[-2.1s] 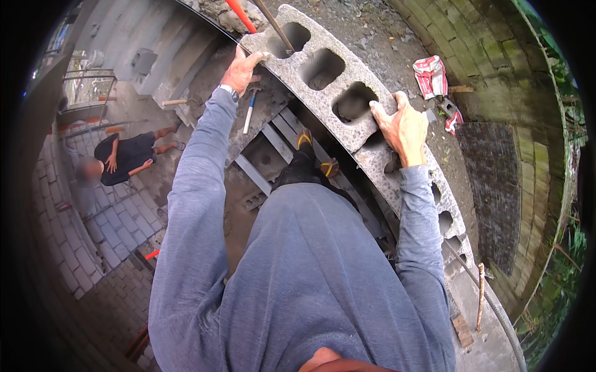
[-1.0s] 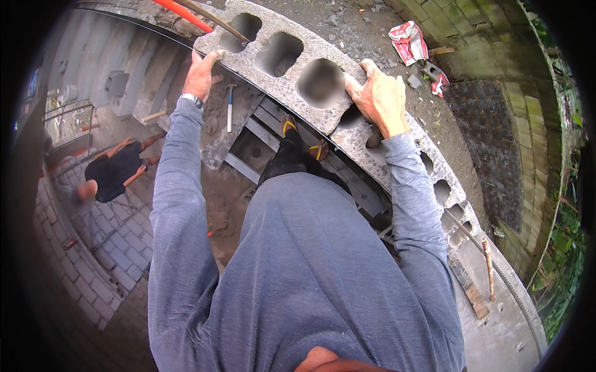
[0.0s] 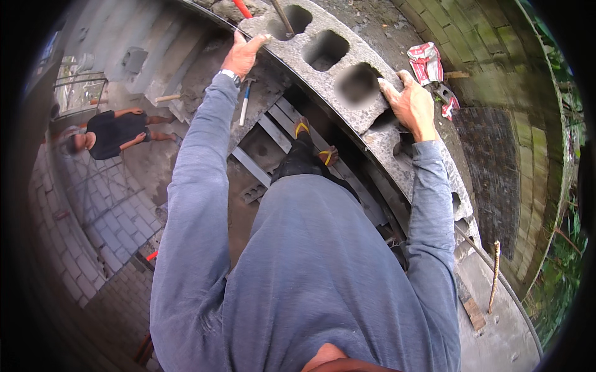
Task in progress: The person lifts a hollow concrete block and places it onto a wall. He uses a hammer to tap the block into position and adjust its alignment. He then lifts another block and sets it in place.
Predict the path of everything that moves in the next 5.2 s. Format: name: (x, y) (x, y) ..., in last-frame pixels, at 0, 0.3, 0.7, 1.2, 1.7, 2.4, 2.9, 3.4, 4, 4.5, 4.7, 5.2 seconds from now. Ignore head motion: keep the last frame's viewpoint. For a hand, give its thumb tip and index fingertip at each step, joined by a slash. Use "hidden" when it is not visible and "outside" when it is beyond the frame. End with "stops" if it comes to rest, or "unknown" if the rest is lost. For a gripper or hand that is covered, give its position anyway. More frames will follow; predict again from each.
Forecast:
left hand: (265, 35)/(252, 27) (243, 54)/(247, 53) (271, 45)/(275, 44) (300, 71)/(305, 69) (341, 114)/(346, 112) (338, 110)/(370, 104) (272, 130)/(269, 123) (247, 216)/(247, 216) (244, 171)/(237, 173) (268, 116)/(263, 117) (258, 116)/(258, 113) (248, 115)/(232, 100)
right hand: (380, 81)/(400, 74) (404, 119)/(419, 104) (408, 194)/(418, 180) (411, 202)/(420, 190) (403, 226)/(413, 214) (403, 226)/(415, 214) (403, 213)/(411, 204) (398, 150)/(413, 126) (431, 203)/(436, 202) (425, 240)/(422, 240) (391, 240)/(389, 247) (354, 243)/(362, 248)

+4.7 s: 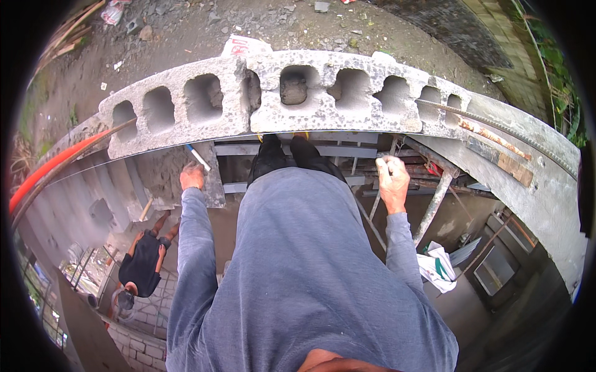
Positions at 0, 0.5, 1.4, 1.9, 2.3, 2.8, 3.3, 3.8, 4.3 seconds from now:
left hand: (201, 170)/(200, 167) (197, 174)/(178, 176) (417, 243)/(435, 207) (481, 326)/(489, 312) (472, 350)/(479, 336) (470, 344)/(475, 334) (490, 236)/(505, 217) (346, 139)/(351, 135) (427, 154)/(421, 138)
right hand: (380, 162)/(384, 169) (366, 177)/(377, 173) (373, 157)/(378, 157) (359, 158)/(361, 156) (358, 162)/(359, 162) (360, 140)/(361, 139) (363, 154)/(364, 153) (391, 170)/(385, 164) (404, 131)/(379, 116)

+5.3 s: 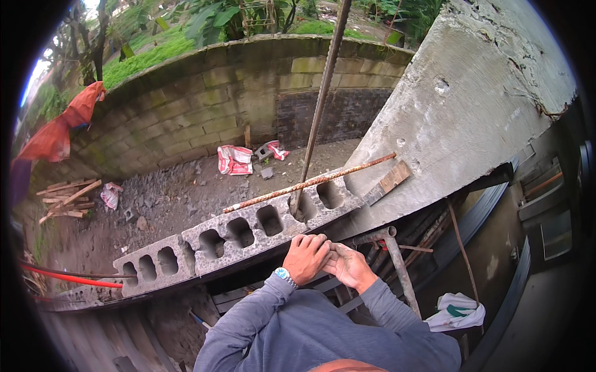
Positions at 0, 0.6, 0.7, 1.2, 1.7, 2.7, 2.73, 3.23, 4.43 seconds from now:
left hand: (327, 257)/(329, 242) (242, 277)/(238, 263) (222, 292)/(216, 281) (238, 353)/(238, 354) (242, 350)/(244, 351) outside outside outside/(294, 371) (293, 362)/(293, 360)
right hand: (341, 244)/(328, 245) (348, 297)/(351, 290) (348, 301)/(350, 294) (316, 262)/(318, 255) (313, 269)/(316, 265) (249, 270)/(251, 266) (246, 272)/(248, 268) (214, 299)/(216, 296) (201, 306)/(201, 301)

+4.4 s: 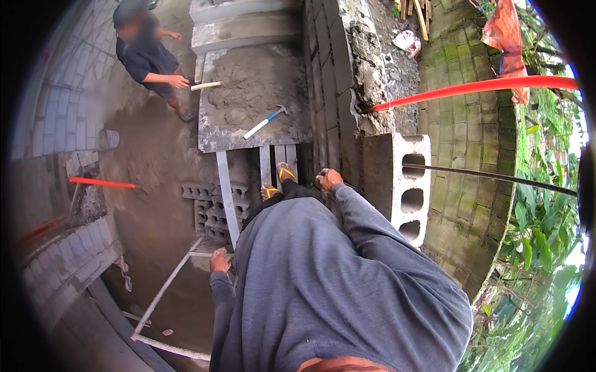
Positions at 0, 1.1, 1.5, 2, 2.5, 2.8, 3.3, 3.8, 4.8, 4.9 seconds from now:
left hand: (223, 250)/(224, 247) (222, 249)/(225, 253) (222, 248)/(221, 253) (228, 257)/(227, 259) (229, 251)/(213, 257) (230, 249)/(218, 253) (232, 248)/(225, 251) (232, 248)/(230, 252) stops

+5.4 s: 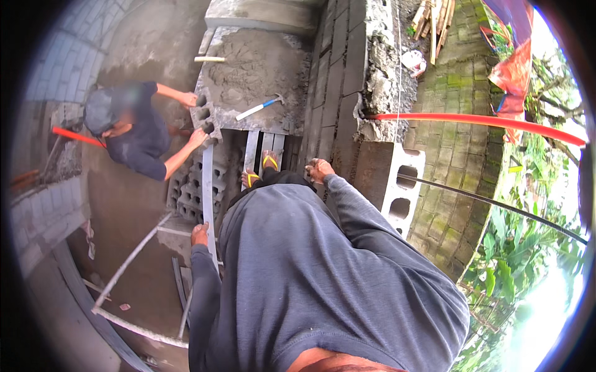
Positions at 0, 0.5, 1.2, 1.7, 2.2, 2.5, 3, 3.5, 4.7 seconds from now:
gray hollow concrete block: (204, 114) (204, 114) (204, 114) (204, 114) (204, 114) (204, 114) (204, 114) (205, 117) (224, 122)
left hand: (209, 223)/(206, 224) (202, 219)/(197, 222) (209, 223)/(207, 223) (213, 224)/(209, 227) (222, 240)/(219, 242) (203, 237)/(204, 240) (183, 160)/(180, 161) (201, 119)/(193, 122) (237, 128)/(232, 111)
right hand: (307, 168)/(310, 167) (300, 155)/(302, 154) (309, 153)/(305, 146) (307, 152)/(302, 145) (308, 155)/(302, 147) (299, 149)/(296, 145) (253, 153)/(255, 154) (211, 130)/(223, 125) (238, 144)/(234, 144)

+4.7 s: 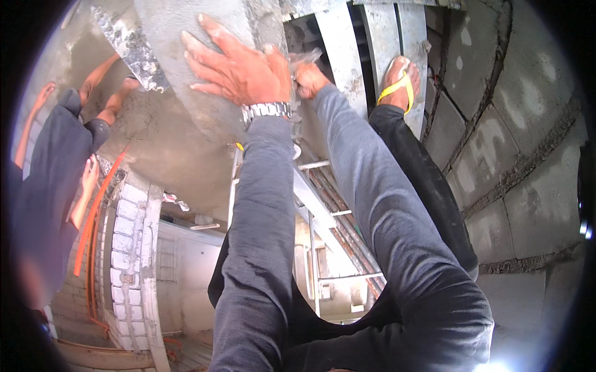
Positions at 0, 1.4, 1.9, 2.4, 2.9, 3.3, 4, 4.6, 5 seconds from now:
gray hollow concrete block: (214, 51) (219, 44) (216, 47) (181, 58) (209, 49) (199, 57) (159, 86) (184, 79) (183, 80)
hammer with blue and white handle: outside outside outside outside outside outside (348, 76) (308, 115) (316, 130)
left hand: (271, 47)/(208, 17) (269, 41)/(201, 17) (265, 36)/(199, 10) (178, 71)/(150, 74) (187, 66)/(166, 69) (178, 79)/(177, 69) (264, 132)/(219, 111) (256, 118)/(239, 91) (249, 120)/(244, 105)
right hand: (291, 54)/(279, 57) (293, 57)/(282, 59) (272, 78)/(279, 64) (248, 90)/(271, 74) (258, 57)/(284, 55) outside (351, 115)/(365, 102) (303, 129)/(311, 127) (303, 123)/(306, 116)

